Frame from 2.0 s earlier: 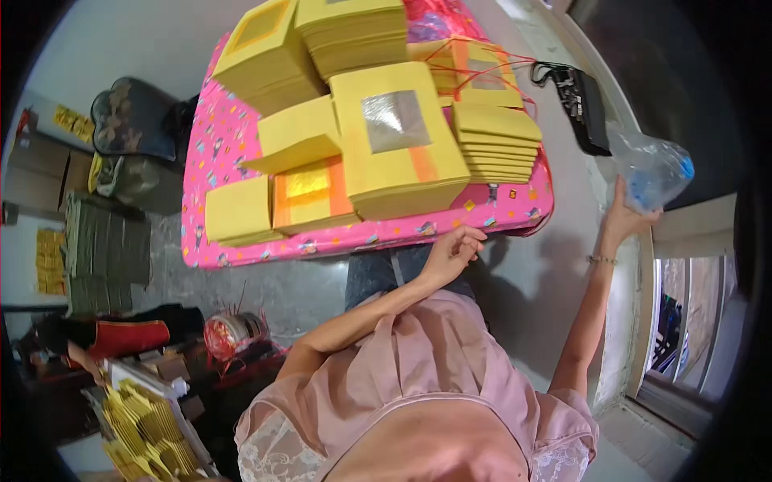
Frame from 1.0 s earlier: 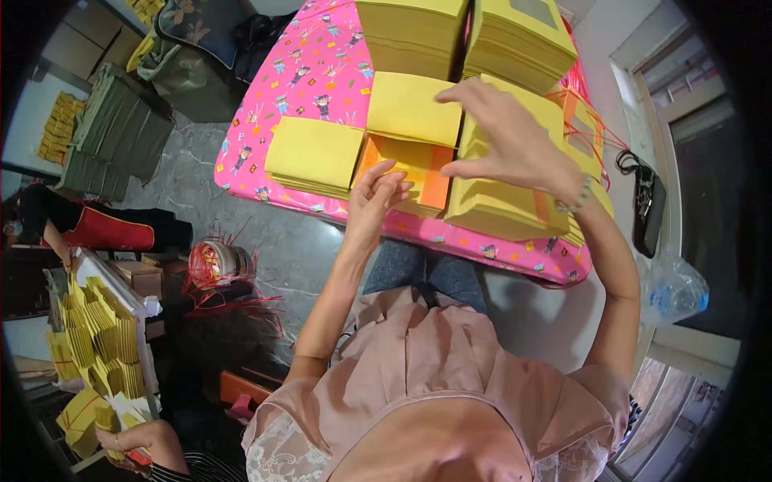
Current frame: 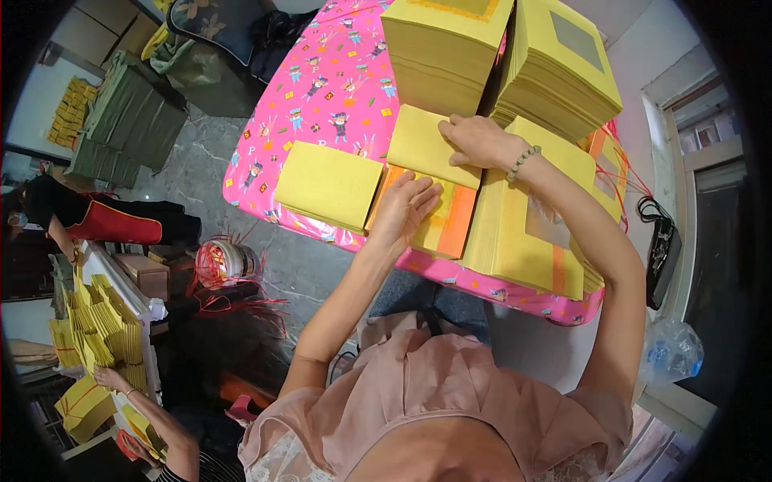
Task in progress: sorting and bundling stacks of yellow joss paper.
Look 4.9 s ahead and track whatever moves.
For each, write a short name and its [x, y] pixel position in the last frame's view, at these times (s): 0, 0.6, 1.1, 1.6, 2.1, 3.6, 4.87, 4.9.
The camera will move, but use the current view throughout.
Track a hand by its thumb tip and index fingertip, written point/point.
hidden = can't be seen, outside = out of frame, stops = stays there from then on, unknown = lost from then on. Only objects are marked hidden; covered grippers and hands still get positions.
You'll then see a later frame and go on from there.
folded yellow joss paper packet: [435, 146] [436, 138] [362, 157] [330, 177] stops
folded yellow joss paper packet: hidden hidden hidden [417, 197] [417, 197] [417, 197] [429, 186] [429, 187]
left hand: [420, 177]/[417, 171] [423, 150]/[421, 149] [333, 174]/[330, 162] [310, 190]/[280, 183] [315, 193]/[291, 190] [347, 192]/[332, 163] [408, 234]/[408, 216] [409, 234]/[408, 216]
right hand: [454, 161]/[455, 137] [457, 152]/[461, 134] [375, 135]/[382, 110] [334, 163]/[341, 140] [337, 167]/[341, 144] [437, 256]/[446, 222] [439, 242]/[446, 218] [439, 243]/[446, 219]

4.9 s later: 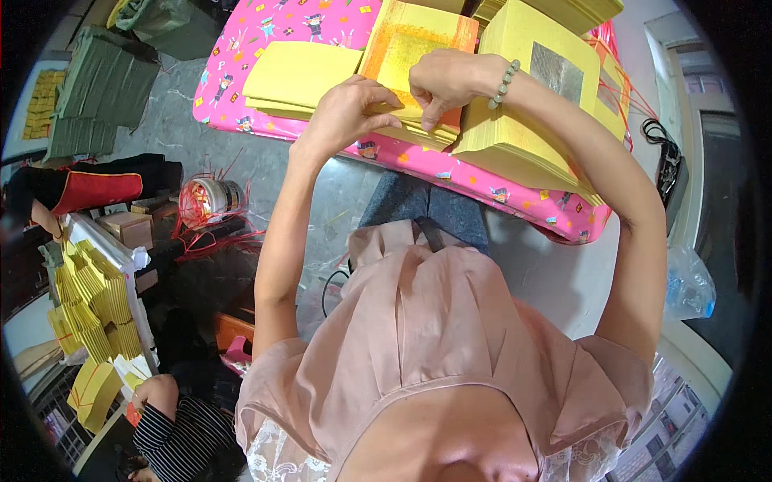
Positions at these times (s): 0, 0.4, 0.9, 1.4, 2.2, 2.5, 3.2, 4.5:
folded yellow joss paper packet: [415, 58] [415, 58] [420, 46] [428, 21] [425, 36] [425, 36] [428, 22] [424, 25]
left hand: [396, 123]/[394, 104] [398, 124]/[392, 103] [398, 99]/[389, 97] [433, 82]/[434, 36] unknown
right hand: [430, 131]/[438, 106] [431, 130]/[438, 106] [422, 107]/[430, 95] [449, 11]/[460, 11] [433, 20]/[435, 20] [432, 22]/[433, 21] [448, 80]/[445, 67] [445, 79]/[463, 73]

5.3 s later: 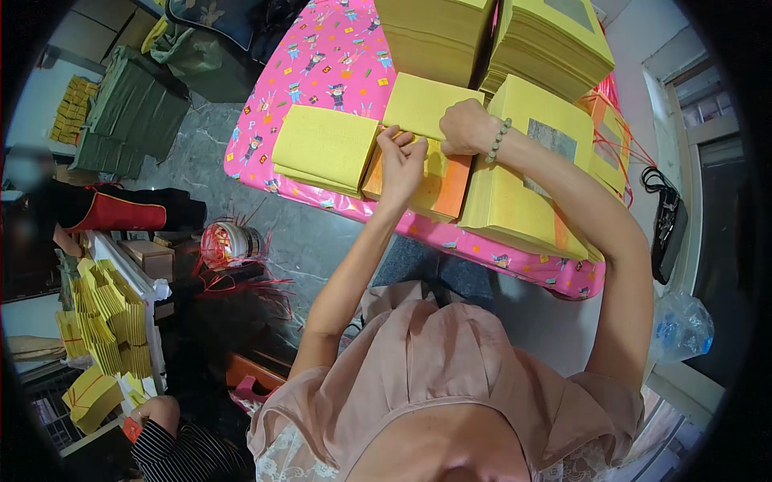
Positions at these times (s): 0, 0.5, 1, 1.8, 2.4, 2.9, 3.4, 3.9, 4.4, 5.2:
folded yellow joss paper packet: [431, 107] [436, 99] [355, 99] [330, 149] [330, 148] [327, 146] hidden hidden hidden hidden
stack of folded yellow joss paper: [323, 154] [323, 154] [323, 154] [323, 154] [327, 158] [325, 154] [306, 117] [567, 163] [628, 294] [599, 286]
left hand: [423, 139]/[398, 126] [432, 107]/[423, 116] [331, 116]/[333, 110] [310, 158]/[302, 156] [322, 159]/[313, 170] [324, 157]/[319, 154] [339, 161]/[279, 140] [521, 225]/[472, 120] [591, 321]/[626, 258] [560, 294]/[580, 251]
right hand: [449, 146]/[464, 136] [454, 139]/[464, 132] [393, 78]/[403, 52] [355, 137]/[366, 117] [357, 140]/[364, 118] [356, 139]/[362, 118] [368, 129]/[360, 78] [565, 200]/[580, 153] [591, 311]/[639, 274] [612, 317]/[629, 269]

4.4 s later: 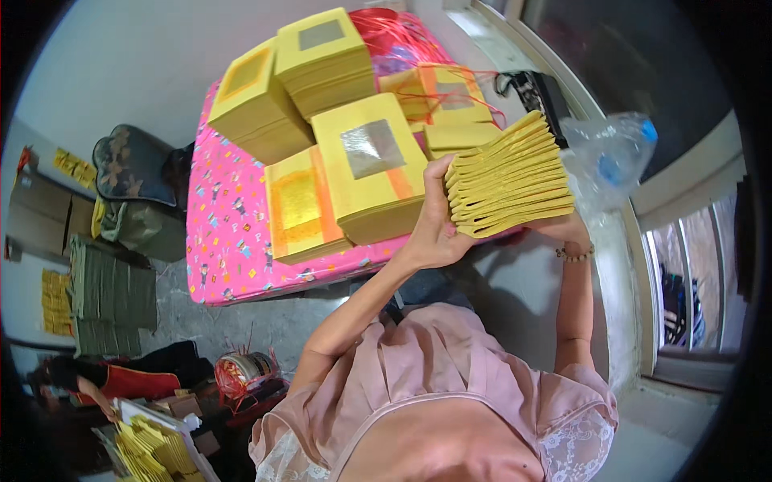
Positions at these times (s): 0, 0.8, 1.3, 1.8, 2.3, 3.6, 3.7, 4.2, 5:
stack of folded yellow joss paper: [509, 177] [506, 198] [515, 204] [475, 94] [461, 108] [464, 130] stops
left hand: [488, 225]/[458, 154] [487, 234]/[471, 189] [509, 211]/[485, 166] [464, 73]/[462, 83] [460, 91]/[459, 103] [465, 119]/[459, 126] [466, 119]/[460, 127] [472, 118]/[470, 113] [468, 120]/[467, 115]
right hand: [515, 222]/[528, 157] [534, 209]/[532, 164] [531, 223]/[525, 183] [518, 115]/[506, 110] [473, 169]/[472, 159] [473, 184]/[476, 174] [474, 185]/[477, 175] [474, 191]/[477, 176] [461, 197]/[505, 189]

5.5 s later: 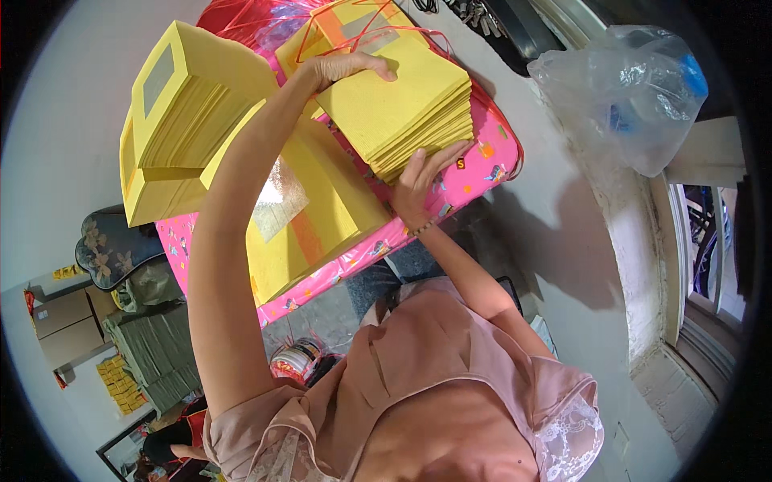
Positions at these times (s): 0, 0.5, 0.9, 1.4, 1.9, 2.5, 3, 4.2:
stack of folded yellow joss paper: [428, 145] [430, 146] [424, 152] [416, 157] [421, 154] [421, 156] [420, 163] [413, 183]
left hand: [396, 77]/[391, 85] [400, 83]/[396, 89] [394, 80]/[399, 64] [395, 84]/[400, 75] [398, 83]/[393, 52] [397, 81]/[393, 83] [397, 77]/[393, 78] [398, 87]/[380, 53]
right hand: [417, 147]/[467, 140] [413, 147]/[466, 141] [412, 148]/[468, 129] [398, 150]/[465, 124] [363, 172]/[432, 132] [363, 172]/[435, 133] [379, 171]/[438, 132] [490, 101]/[488, 98]

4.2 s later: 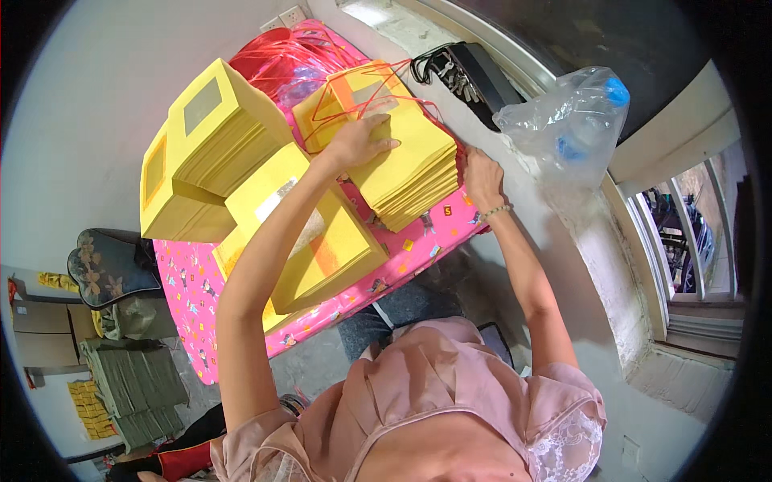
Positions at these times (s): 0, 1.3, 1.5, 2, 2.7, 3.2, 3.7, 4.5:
red plastic string: [464, 154] [432, 107] [429, 105] [373, 101] [379, 140] [393, 156] [412, 171] [405, 181]
left hand: [398, 146]/[384, 117] [400, 148]/[386, 120] [403, 146]/[388, 119] [401, 147]/[387, 120] [401, 114]/[390, 131] [380, 118]/[374, 127] [377, 114]/[371, 119] [318, 216]/[321, 209]
right hand: [472, 159]/[470, 157] [427, 110]/[426, 119] [424, 112]/[422, 124] [392, 120]/[382, 114] [397, 147]/[394, 143] [403, 172]/[406, 167] [435, 211]/[430, 215] [436, 217]/[433, 217]

